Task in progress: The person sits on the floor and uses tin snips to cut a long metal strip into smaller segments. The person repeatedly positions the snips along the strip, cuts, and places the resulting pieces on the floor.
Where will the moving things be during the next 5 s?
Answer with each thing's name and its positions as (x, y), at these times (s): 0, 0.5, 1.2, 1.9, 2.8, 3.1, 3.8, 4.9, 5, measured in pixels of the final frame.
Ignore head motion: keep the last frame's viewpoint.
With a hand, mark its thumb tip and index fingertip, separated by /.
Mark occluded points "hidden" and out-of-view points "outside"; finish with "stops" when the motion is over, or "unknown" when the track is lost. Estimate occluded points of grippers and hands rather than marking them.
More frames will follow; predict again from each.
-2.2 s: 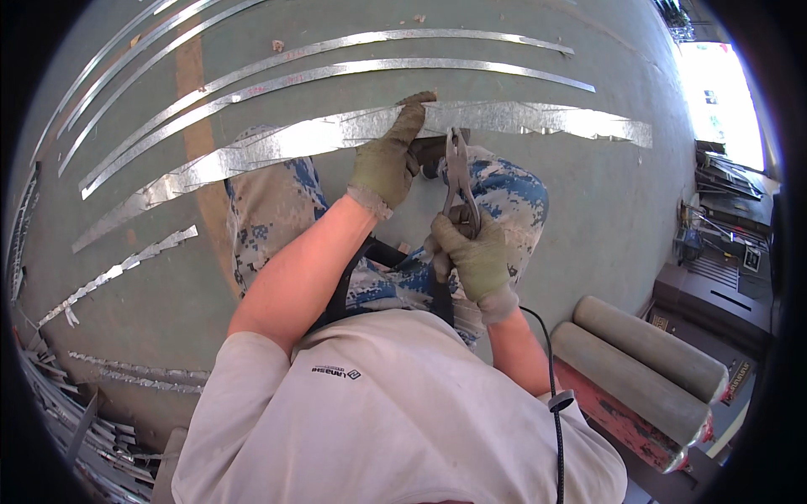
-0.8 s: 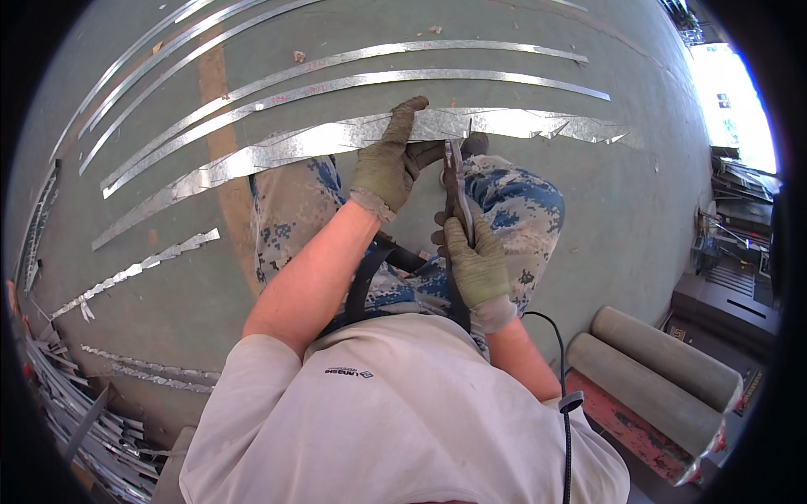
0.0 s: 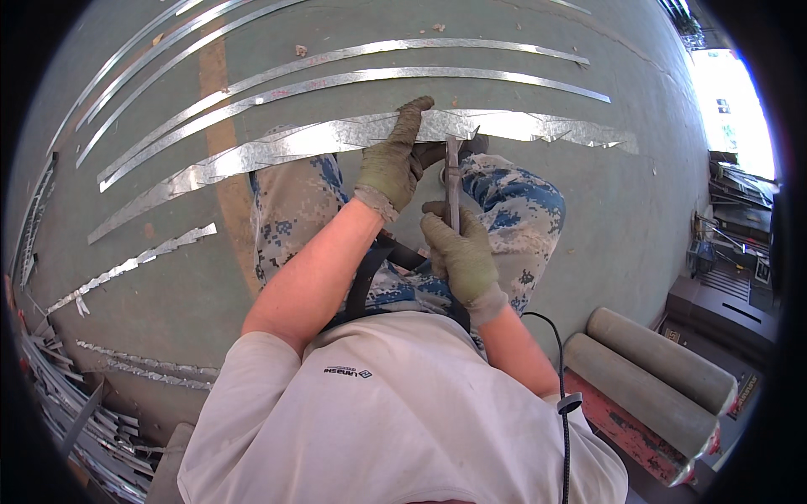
wide jagged-edged metal strip: (376, 129) (378, 128) (382, 129) (375, 128) (369, 134) (368, 133) (419, 119) (400, 134) (400, 134)
metal snips (pliers): (453, 186) (448, 193) (454, 193) (453, 185) (450, 189) (448, 188) (530, 185) (461, 190) (459, 190)
left hand: (416, 108)/(429, 104) (460, 140)/(469, 152) (462, 136)/(475, 149) (411, 110)/(434, 106) (418, 132)/(427, 116) (395, 115)/(415, 112) (437, 100)/(458, 93) (447, 130)/(452, 119) (447, 130)/(451, 120)
right hand: (426, 218)/(426, 212) (416, 213)/(422, 214) (464, 230)/(428, 221) (423, 233)/(429, 231) (422, 227)/(426, 230) (425, 227)/(426, 233) (521, 212)/(494, 203) (453, 217)/(458, 201) (447, 217)/(455, 200)

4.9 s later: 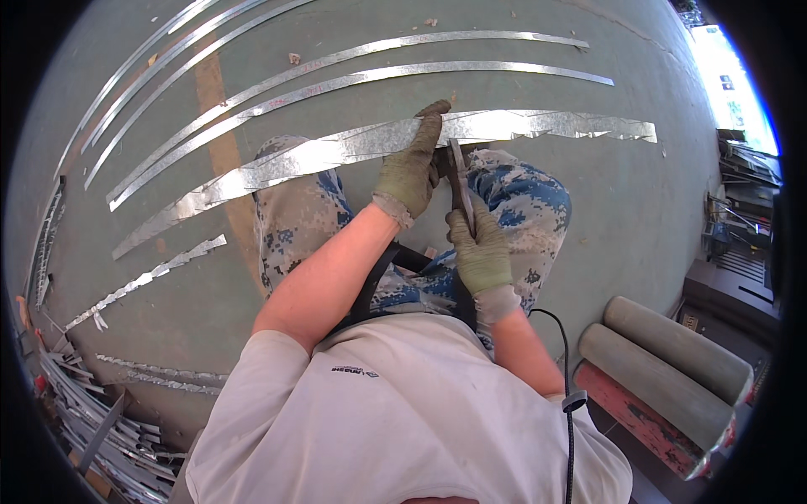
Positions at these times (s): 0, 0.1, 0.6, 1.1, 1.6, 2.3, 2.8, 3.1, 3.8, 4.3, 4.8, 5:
wide jagged-edged metal strip: (393, 136) (394, 136) (394, 135) (396, 134) (398, 136) (375, 141) (391, 139) (388, 144) (387, 141) (386, 142) (388, 137) (389, 134)
metal snips (pliers): (460, 188) (458, 188) (457, 190) (455, 193) (457, 205) (458, 194) (460, 192) (461, 197) (463, 191) (450, 196) (449, 195) (448, 205)
left hand: (440, 128)/(445, 117) (440, 128)/(445, 117) (435, 120)/(445, 113) (471, 151)/(477, 158) (476, 155)/(484, 163) (416, 120)/(447, 120) (420, 120)/(437, 116) (419, 122)/(438, 119) (421, 130)/(433, 119) (408, 124)/(425, 121) (358, 126)/(378, 118) (367, 121)/(389, 113)
right hand: (454, 216)/(459, 199) (448, 217)/(456, 198) (439, 218)/(444, 206) (429, 212)/(434, 215) (460, 226)/(440, 228) (467, 238)/(439, 227) (434, 242)/(442, 234) (452, 243)/(445, 234) (448, 226)/(460, 229) (436, 226)/(441, 229) (445, 223)/(436, 222) (449, 227)/(435, 225)

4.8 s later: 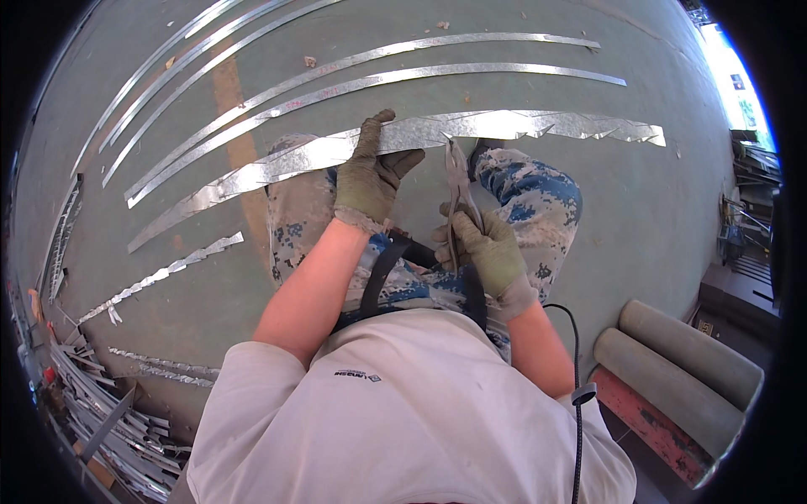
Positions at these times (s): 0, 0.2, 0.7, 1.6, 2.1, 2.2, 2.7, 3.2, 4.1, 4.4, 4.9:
wide jagged-edged metal strip: (398, 134) (399, 130) (401, 131) (396, 135) (394, 134) (394, 135) (400, 130) (400, 132) (395, 129) (399, 125) (415, 120)
metal snips (pliers): (459, 189) (458, 199) (465, 192) (465, 188) (458, 187) (457, 187) (459, 182) (455, 186) (456, 174) (449, 172) (449, 177)
left hand: (369, 122)/(389, 115) (377, 117)/(399, 110) (396, 115)/(415, 109) (397, 115)/(417, 108) (398, 117)/(416, 108) (398, 117)/(416, 109) (398, 113)/(416, 106) (399, 116)/(416, 109) (408, 115)/(431, 116) (435, 109)/(465, 134) (442, 111)/(460, 135)
right hand: (455, 216)/(446, 216) (458, 220)/(445, 219) (461, 215)/(457, 207) (458, 214)/(467, 201) (433, 216)/(434, 203) (432, 216)/(434, 206) (437, 213)/(446, 200) (428, 216)/(430, 203) (446, 199)/(456, 192) (439, 199)/(450, 190) (428, 210)/(437, 190)

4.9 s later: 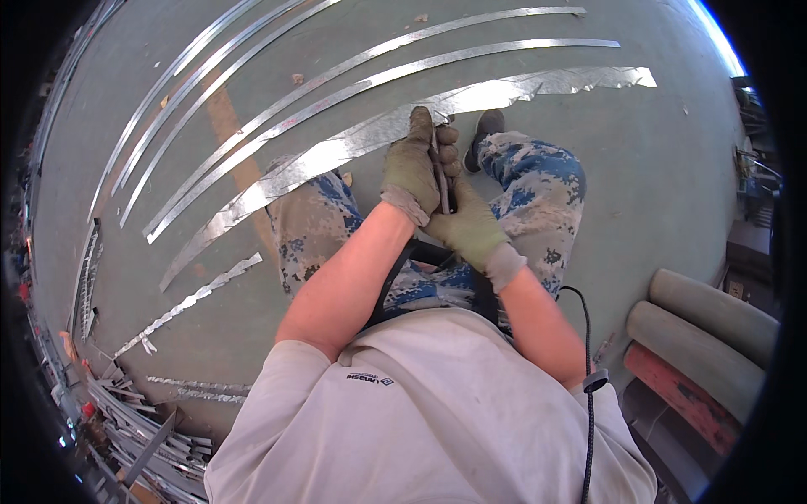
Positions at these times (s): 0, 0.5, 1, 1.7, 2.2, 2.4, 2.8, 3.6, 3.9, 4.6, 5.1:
wide jagged-edged metal strip: (396, 123) (390, 128) (388, 133) (392, 134) (385, 140) (384, 143) (389, 144) (395, 143) (397, 140) (397, 140) (389, 137)
metal snips (pliers): (440, 174) (444, 178) (447, 176) (451, 179) (452, 187) (457, 186) (454, 187) (450, 194) (447, 191) (441, 202) (434, 194)
left hand: (420, 110)/(443, 130) (421, 109)/(450, 125) (396, 113)/(427, 123) (426, 142)/(419, 118) (411, 125)/(425, 130) (414, 122)/(431, 129) (429, 162)/(423, 127) (421, 153)/(422, 133) (408, 129)/(427, 137) (402, 125)/(426, 136) (385, 124)/(410, 124)
right hand: (423, 211)/(432, 188) (459, 214)/(433, 227) (441, 219)/(437, 231) (438, 215)/(439, 226) (457, 210)/(432, 222) (458, 215)/(434, 219) (434, 223)/(447, 226) (452, 219)/(432, 219) (447, 215)/(429, 216) (443, 234)/(429, 222) (437, 223)/(419, 219)

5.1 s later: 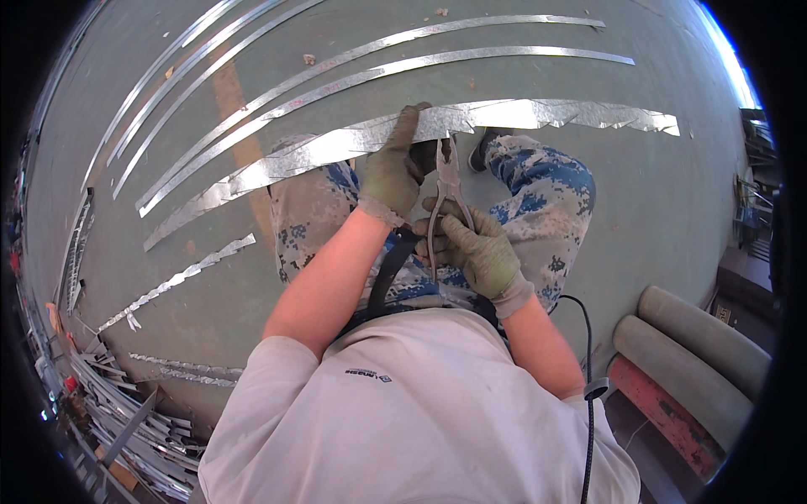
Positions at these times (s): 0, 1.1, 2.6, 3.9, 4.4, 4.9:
metal snips (pliers): (448, 189) (467, 181) (455, 177) (448, 172) (456, 179) (452, 184)
left hand: (404, 112)/(429, 115) (407, 100)/(424, 90) (412, 109)/(425, 102) (425, 116)/(451, 120) (413, 112)/(432, 115) (418, 120)/(434, 125)
right hand: (448, 219)/(429, 212) (466, 212)/(456, 197) (439, 202)/(449, 198) (456, 214)/(424, 218) (434, 217)/(442, 223) (447, 220)/(429, 213)

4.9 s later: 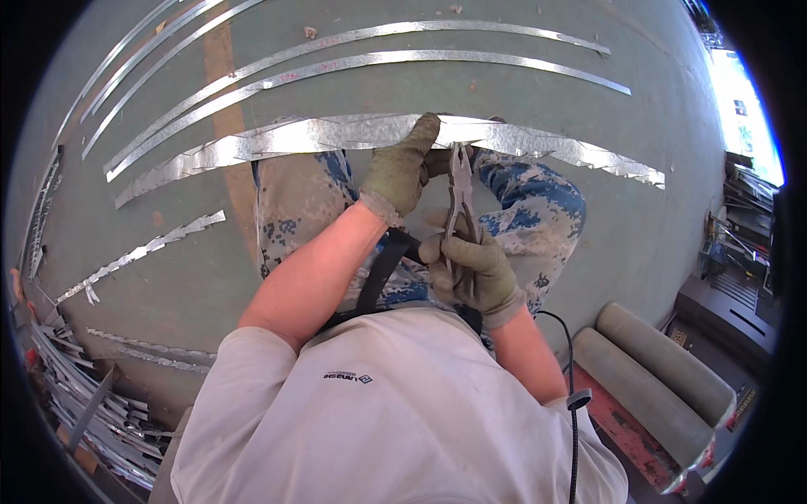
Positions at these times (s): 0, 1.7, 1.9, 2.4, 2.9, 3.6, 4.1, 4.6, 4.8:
wide jagged-edged metal strip: (401, 130) (428, 115) (441, 118) (429, 127) (430, 128) (423, 131) (419, 118) (410, 127) (416, 125)
metal snips (pliers): (460, 197) (508, 190) (498, 200) (483, 190) (483, 188) (481, 189) (468, 168) (454, 179) (454, 179)
left hand: (430, 120)/(443, 128) (439, 98)/(458, 93) (443, 101)/(463, 100) (439, 110)/(455, 107) (443, 110)/(459, 108) (446, 116)/(462, 111) (443, 104)/(455, 101) (464, 138)/(472, 149) (464, 136)/(470, 146)
right hand: (452, 233)/(431, 222) (501, 217)/(478, 200) (492, 222)/(478, 210) (473, 216)/(467, 205) (472, 215)/(469, 203) (462, 213)/(456, 219) (456, 194)/(468, 185) (443, 195)/(454, 182) (436, 197)/(451, 180)

